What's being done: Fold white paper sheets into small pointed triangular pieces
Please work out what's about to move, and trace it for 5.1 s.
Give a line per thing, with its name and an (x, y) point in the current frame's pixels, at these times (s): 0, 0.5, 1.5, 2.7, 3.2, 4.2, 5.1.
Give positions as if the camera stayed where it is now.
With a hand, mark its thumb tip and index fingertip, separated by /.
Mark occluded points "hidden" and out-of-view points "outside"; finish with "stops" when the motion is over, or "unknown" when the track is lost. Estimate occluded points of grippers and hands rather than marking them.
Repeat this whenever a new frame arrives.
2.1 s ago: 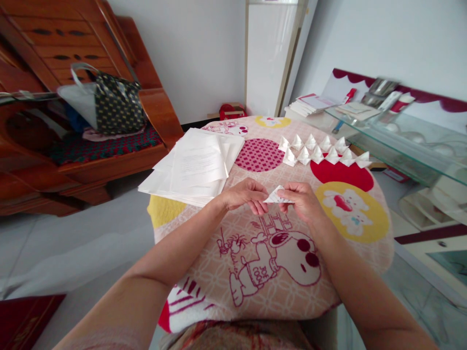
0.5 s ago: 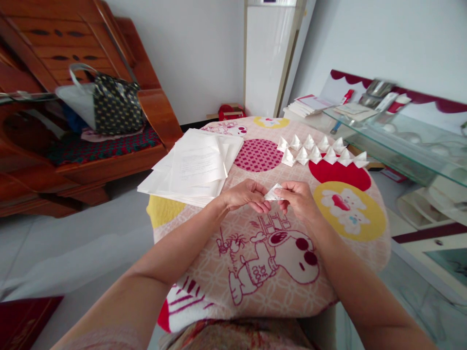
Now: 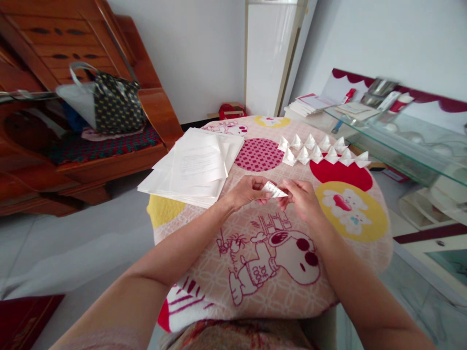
small folded white paper triangle: (274, 190) (270, 183) (272, 185) (267, 191) (264, 198) (273, 198) (274, 198)
left hand: (276, 198)/(275, 191) (276, 190)/(270, 192) (279, 194)/(269, 198) (270, 184)/(266, 196) (268, 187)/(261, 202) (272, 190)/(263, 204) (273, 190)/(268, 201)
right hand: (280, 181)/(277, 192) (278, 188)/(278, 190) (274, 191)/(277, 195) (277, 191)/(279, 199) (273, 200)/(274, 204) (270, 205)/(275, 208) (274, 203)/(276, 208)

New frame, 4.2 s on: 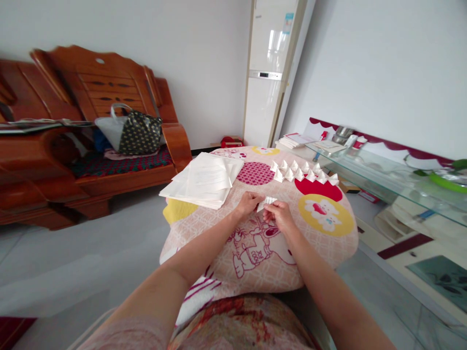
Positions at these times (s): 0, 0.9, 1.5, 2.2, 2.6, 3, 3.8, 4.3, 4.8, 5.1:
left hand: (266, 196)/(259, 207) (266, 194)/(263, 204) (265, 197)/(265, 197) (266, 201)/(266, 199) (265, 200)/(265, 198) (266, 196)/(264, 198) (265, 200)/(265, 201) (264, 201)/(263, 203) stops
right hand: (264, 206)/(268, 210) (267, 204)/(269, 209) (266, 204)/(267, 209) (270, 200)/(267, 204) (271, 199)/(267, 204) (267, 203)/(265, 205) (268, 203)/(266, 208) (269, 203)/(268, 210) (270, 200)/(269, 207) (264, 204)/(266, 209)

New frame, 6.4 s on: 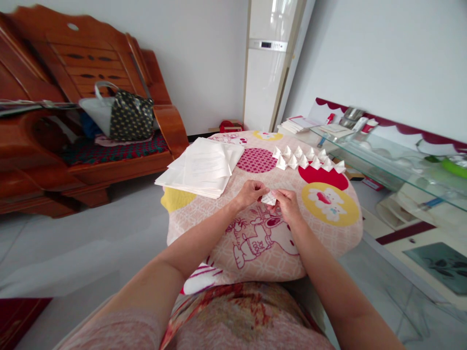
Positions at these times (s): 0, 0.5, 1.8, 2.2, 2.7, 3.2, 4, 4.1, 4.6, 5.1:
small folded white paper triangle: (269, 197) (266, 192) (264, 198) (263, 194) (266, 189) (269, 189) (270, 188) (270, 186) (263, 190) (267, 190)
left hand: (273, 190)/(263, 197) (267, 185)/(260, 192) (269, 190)/(263, 196) (269, 184)/(258, 195) (267, 180)/(260, 193) (273, 188)/(266, 196) (265, 183)/(262, 190) (265, 182)/(263, 190) (266, 187)/(263, 190) (269, 185)/(265, 190)
right hand: (271, 191)/(270, 200) (267, 194)/(266, 202) (265, 199)/(265, 207) (265, 197)/(266, 205) (268, 193)/(268, 201) (270, 192)/(269, 199) (270, 191)/(270, 201) (270, 191)/(273, 203) (267, 194)/(268, 200) (268, 194)/(270, 201)

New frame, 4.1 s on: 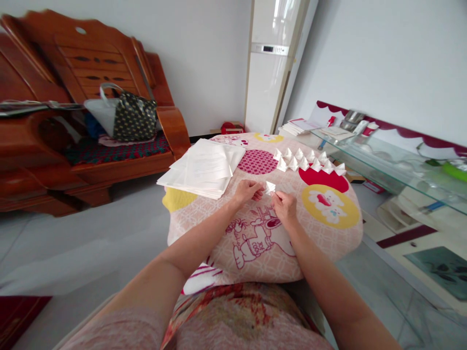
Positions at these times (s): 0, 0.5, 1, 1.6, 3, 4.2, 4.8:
small folded white paper triangle: (271, 188) (264, 192) (267, 192) (261, 192) (258, 197) (261, 200) (262, 200)
left hand: (265, 183)/(264, 191) (266, 189)/(263, 191) (269, 187)/(265, 191) (264, 190)/(261, 193) (262, 192)/(261, 194) (268, 194)/(262, 197) (269, 197)/(263, 199)
right hand: (271, 193)/(273, 204) (267, 195)/(268, 201) (268, 196)/(271, 202) (268, 198)/(267, 190) (262, 200)/(258, 197) (265, 197)/(260, 198) (264, 199)/(265, 200)

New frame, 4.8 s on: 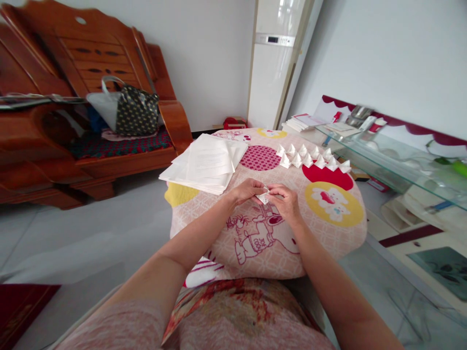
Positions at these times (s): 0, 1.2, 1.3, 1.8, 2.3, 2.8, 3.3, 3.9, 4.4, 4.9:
small folded white paper triangle: (264, 196) (267, 196) (267, 196) (270, 197) (270, 196) (271, 192) (271, 189) (273, 188) stops
left hand: (272, 193)/(265, 195) (266, 202)/(271, 196) (267, 204)/(272, 196) (275, 196)/(272, 197) (276, 194)/(272, 196) (273, 188)/(269, 194) (270, 184)/(270, 190) (273, 185)/(274, 190) (273, 185)/(273, 190) (271, 184)/(274, 186)
right hand: (266, 195)/(267, 197) (270, 194)/(270, 196) (270, 194)/(271, 195) (272, 192)/(272, 194) (274, 192)/(273, 195) (275, 191)/(276, 191) (276, 190)/(276, 189) (276, 191)/(276, 192) (275, 189)/(276, 190) (277, 188)/(276, 189)

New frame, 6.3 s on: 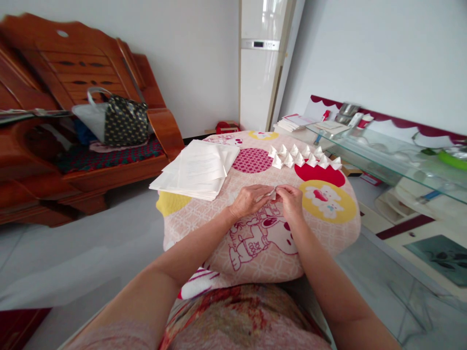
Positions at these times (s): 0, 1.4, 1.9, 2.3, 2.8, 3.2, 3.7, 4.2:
left hand: (270, 198)/(274, 190) (272, 192)/(276, 191) (272, 192)/(276, 191) (273, 195)/(279, 197) (274, 201)/(278, 189) (273, 199)/(277, 190) (266, 185)/(271, 187) (271, 188)/(269, 190)

